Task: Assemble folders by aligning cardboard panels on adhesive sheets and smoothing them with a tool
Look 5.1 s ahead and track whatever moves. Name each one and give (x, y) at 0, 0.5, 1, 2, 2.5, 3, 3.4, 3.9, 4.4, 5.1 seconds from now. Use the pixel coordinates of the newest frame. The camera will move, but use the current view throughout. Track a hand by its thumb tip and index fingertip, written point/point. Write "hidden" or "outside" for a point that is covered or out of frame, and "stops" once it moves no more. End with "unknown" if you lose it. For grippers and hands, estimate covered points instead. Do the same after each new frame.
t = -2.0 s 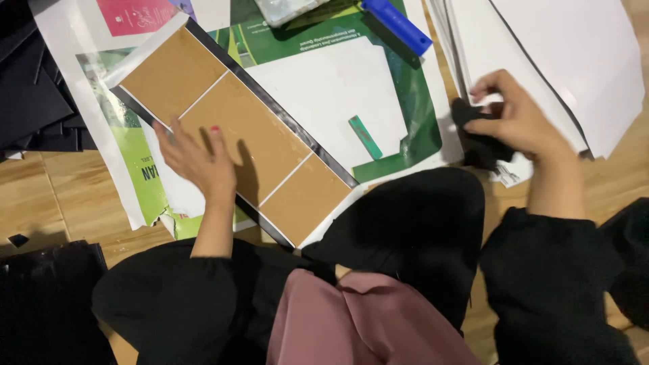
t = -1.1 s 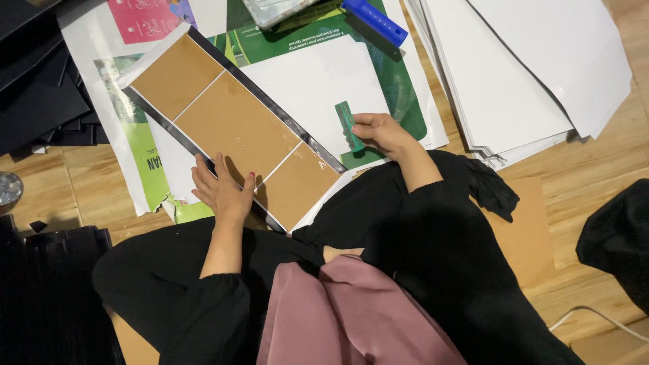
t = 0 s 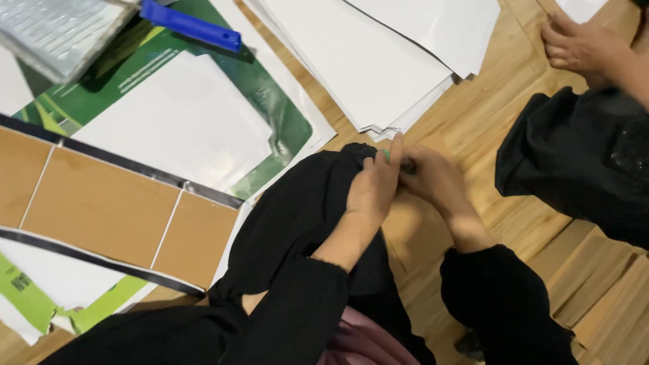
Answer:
small green smoothing tool: (386, 156) (405, 182) (417, 103) (212, 216) (236, 220) (37, 133) (44, 152) (67, 139) outside (56, 249)
black wiping cloth: (406, 164) (394, 174) (385, 177) (400, 170) stops
left hand: (386, 162)/(391, 136) (368, 158)/(382, 128) (336, 193)/(340, 161) (158, 256)/(104, 219) (164, 254)/(96, 217) (155, 242)/(98, 211) (126, 234)/(108, 205) (142, 230)/(113, 199) (147, 218)/(142, 206) (161, 229)/(150, 207)
right hand: (392, 179)/(398, 164) (413, 193)/(414, 180) (414, 127)/(417, 89) (221, 212)/(211, 212) (242, 213)/(232, 216) (53, 142)/(32, 131) (52, 154)/(29, 146) (69, 152)/(54, 138) outside (45, 233)/(40, 244)

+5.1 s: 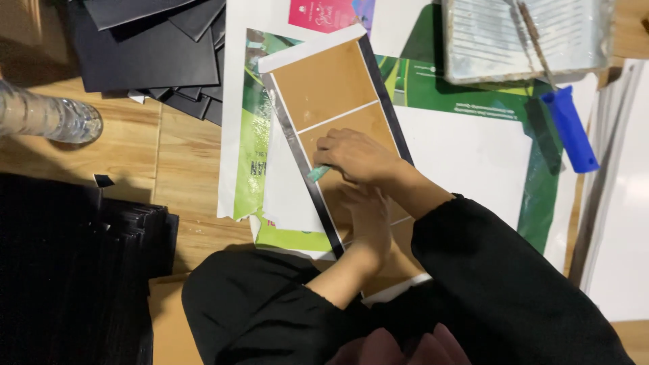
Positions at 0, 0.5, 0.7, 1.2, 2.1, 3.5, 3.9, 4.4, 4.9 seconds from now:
cardboard folder cover with black edging: (350, 164) (355, 173) (348, 165) (358, 174) (425, 180) (333, 183) (331, 178) (327, 182) (327, 182)
small green smoothing tool: (319, 172) (501, 208) (506, 219) (514, 227) (514, 227) (514, 227) (514, 227) (500, 215) (452, 171)
left hand: (372, 215)/(377, 190) (348, 208)/(314, 182) (321, 191)/(290, 182) (325, 191)/(302, 184) (371, 194)/(361, 197) (414, 220)/(467, 188) (423, 205)/(460, 187) (406, 221)/(450, 194) (411, 206)/(439, 190)
right hand: (337, 162)/(326, 166) (511, 222)/(519, 209) (492, 241)/(495, 238) (449, 263)/(461, 246) (542, 271)/(597, 254) (439, 223)/(454, 198) (431, 243)/(439, 213) (502, 228)/(508, 207) (453, 187)/(460, 170)

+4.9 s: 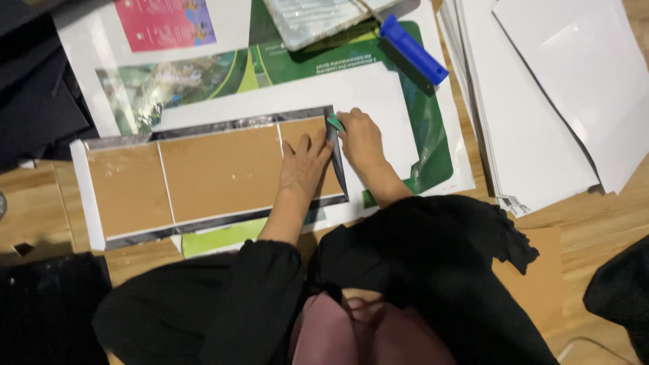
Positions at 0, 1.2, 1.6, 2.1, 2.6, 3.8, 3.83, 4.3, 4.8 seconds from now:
small green smoothing tool: (336, 124) (329, 124) (340, 196) (342, 165) (329, 99) hidden hidden (417, 292) (417, 292)
left hand: (310, 168)/(330, 144) (310, 164)/(315, 137) (305, 173)/(312, 140) (309, 197)/(301, 143) (308, 193)/(303, 143) outside/(425, 282) outside/(428, 282) outside/(427, 288) outside/(426, 302)
right hand: (342, 137)/(340, 120) (335, 134)/(335, 120) (345, 206)/(343, 193) (338, 171)/(345, 160) (326, 110)/(335, 102) outside/(493, 242) outside/(500, 249) outside/(511, 265) outside/(483, 267)

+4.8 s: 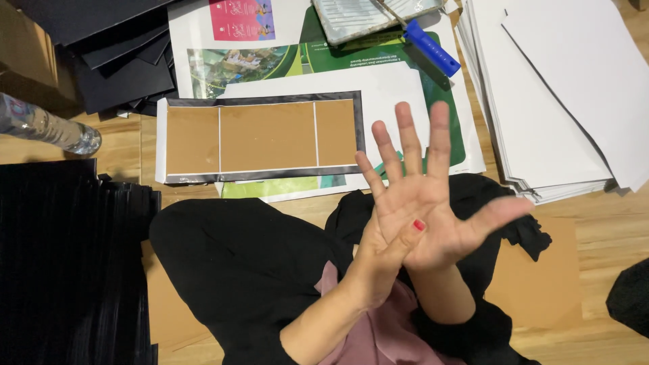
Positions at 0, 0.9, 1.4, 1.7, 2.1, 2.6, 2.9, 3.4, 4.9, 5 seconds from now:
cardboard folder cover with black edging: (266, 137) (266, 137) (266, 137) (266, 137) (266, 137) (266, 137) (266, 137) (258, 140) (211, 44) (245, 99)
small green smoothing tool: (388, 163) (388, 163) (388, 163) (388, 163) (388, 163) (388, 163) (375, 170) (414, 128) (421, 137) (421, 137)
left hand: (418, 224)/(411, 183) (419, 220)/(405, 174) (430, 220)/(417, 170) (414, 210)/(419, 190) (411, 205)/(410, 175) (375, 197)/(362, 163) (223, 159)/(218, 168) (205, 176)/(194, 169) unknown
right hand: (527, 210)/(439, 105) (506, 157)/(405, 98) (524, 167)/(422, 90) (514, 224)/(432, 103) (499, 195)/(421, 106) (416, 136)/(368, 97) (385, 181)/(377, 160) (403, 142)/(426, 112) (353, 1)/outside (352, 78)/(361, 57)

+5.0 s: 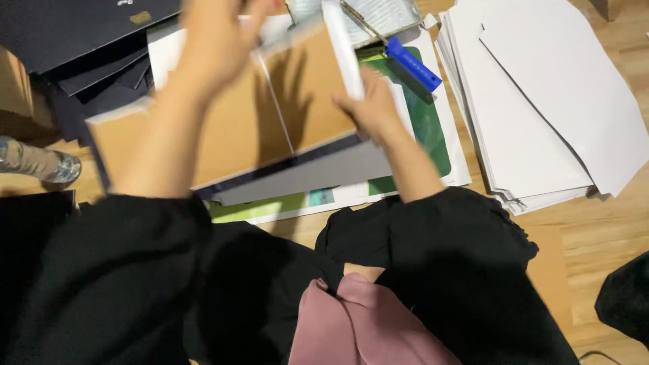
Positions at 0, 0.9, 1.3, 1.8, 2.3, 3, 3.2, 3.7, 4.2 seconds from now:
cardboard folder cover with black edging: (228, 122) (254, 147) (252, 151) (252, 151) (252, 151) (252, 146) stops
small green smoothing tool: (406, 148) (406, 148) (406, 148) (406, 148) (406, 148) (406, 148) (406, 148) (406, 148) (395, 138)
left hand: outside/(263, 5) (312, 175)/(311, 107) (312, 179)/(307, 112) (310, 180)/(312, 113) (310, 147)/(314, 106) (332, 126)/(355, 105) (332, 134)/(349, 116) (323, 144)/(346, 117) (313, 145)/(339, 120)
right hand: (334, 98)/(342, 77) (345, 145)/(356, 131) (379, 134)/(394, 118) (378, 136)/(387, 124) (340, 147)/(353, 131) (340, 146)/(345, 124) (338, 153)/(345, 130) (347, 184)/(349, 159) (397, 150)/(402, 140)

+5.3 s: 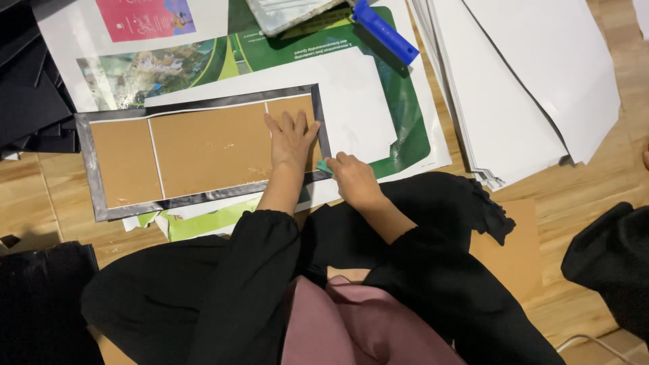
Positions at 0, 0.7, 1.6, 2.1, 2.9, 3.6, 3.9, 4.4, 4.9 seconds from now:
cardboard folder cover with black edging: (211, 150) (211, 150) (211, 150) (217, 146) (225, 109) (227, 117) stops
small green smoothing tool: (324, 166) (311, 85) (323, 171) (316, 82) (331, 169) (244, 53) (253, 88) (264, 59) (306, 159)
left hand: (296, 147)/(318, 125) (297, 136)/(315, 121) (290, 139)/(297, 134) (109, 194)/(110, 205) (99, 54)/(49, 41) (275, 174)/(238, 108) (275, 178)/(238, 108) stops
right hand: (336, 176)/(329, 164) (316, 97)/(316, 86) (332, 180)/(330, 168) (307, 98)/(313, 69) (328, 183)/(338, 172) (256, 67)/(249, 51) (264, 101)/(259, 86) (270, 75)/(267, 58) (309, 165)/(307, 159)

